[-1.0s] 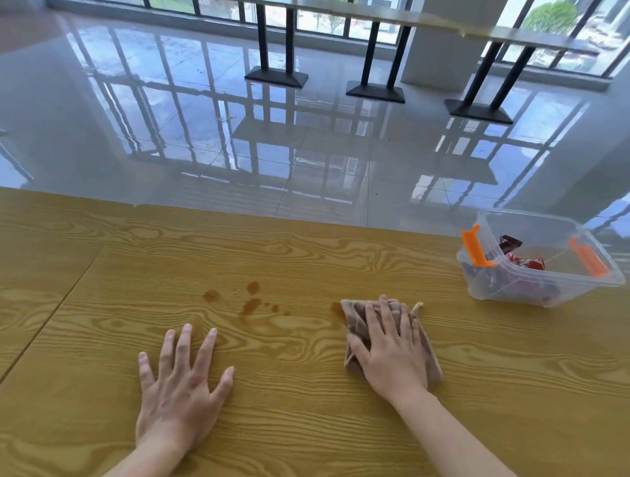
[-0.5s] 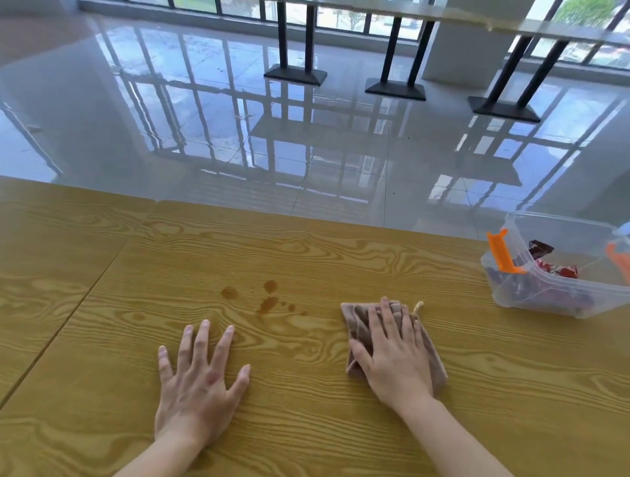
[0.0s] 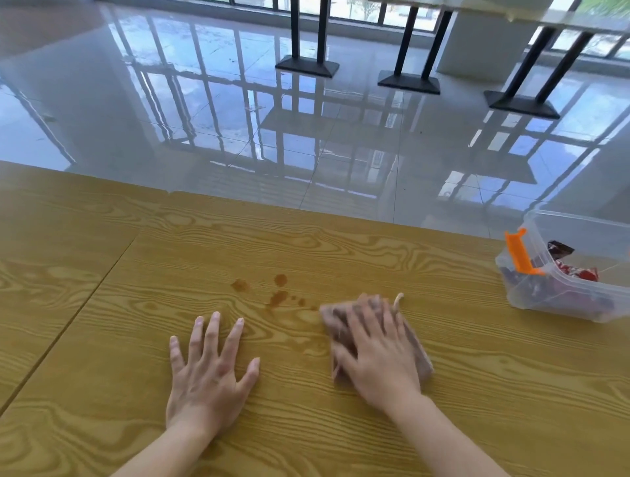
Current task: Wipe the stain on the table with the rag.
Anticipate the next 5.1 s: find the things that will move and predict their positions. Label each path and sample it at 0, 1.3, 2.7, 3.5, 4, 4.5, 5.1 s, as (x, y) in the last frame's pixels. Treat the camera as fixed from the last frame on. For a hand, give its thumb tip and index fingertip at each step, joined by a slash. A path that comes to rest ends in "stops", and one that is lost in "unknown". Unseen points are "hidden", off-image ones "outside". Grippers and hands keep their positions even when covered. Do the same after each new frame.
grey-brown rag: (375, 341) (347, 307) (328, 307) (312, 352) (295, 332) (309, 311) (339, 303)
left hand: (256, 359)/(238, 318) (222, 348)/(202, 305) (214, 344)/(205, 308) (216, 345)/(207, 309) (210, 343)/(201, 312) (205, 345)/(200, 313) (175, 359)/(176, 321)
right hand: (336, 345)/(350, 304) (313, 293)/(341, 269) (294, 295)/(315, 265) (279, 365)/(286, 319) (264, 346)/(266, 306) (278, 316)/(284, 279) (303, 292)/(324, 264)

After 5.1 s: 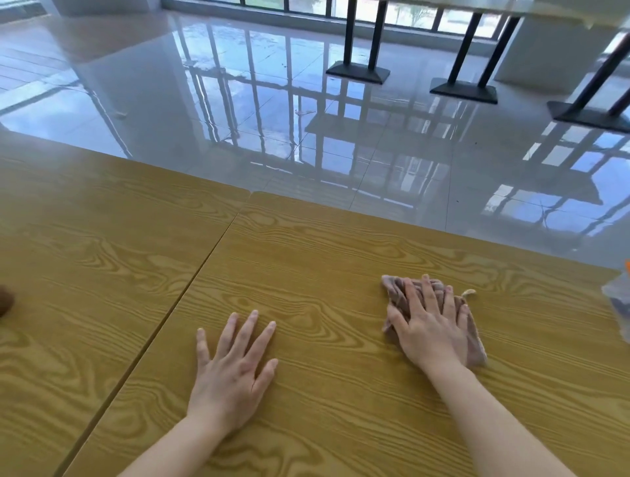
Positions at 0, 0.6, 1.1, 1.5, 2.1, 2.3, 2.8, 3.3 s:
grey-brown rag: (432, 320) (410, 312) (357, 381) (313, 346) (306, 328) (295, 306) (278, 258) (274, 242)
left hand: (273, 357)/(271, 320) (244, 394)/(239, 350) (237, 395)/(227, 354) (245, 388)/(234, 341) (298, 350)/(294, 310) (285, 323)/(281, 285) (267, 273)/(267, 240) (263, 256)/(265, 225)
right hand: (394, 304)/(412, 277) (369, 296)/(392, 273) (320, 400)/(321, 350) (277, 368)/(276, 320) (304, 347)/(307, 304) (292, 320)/(295, 280) (271, 269)/(280, 238) (266, 252)/(277, 224)

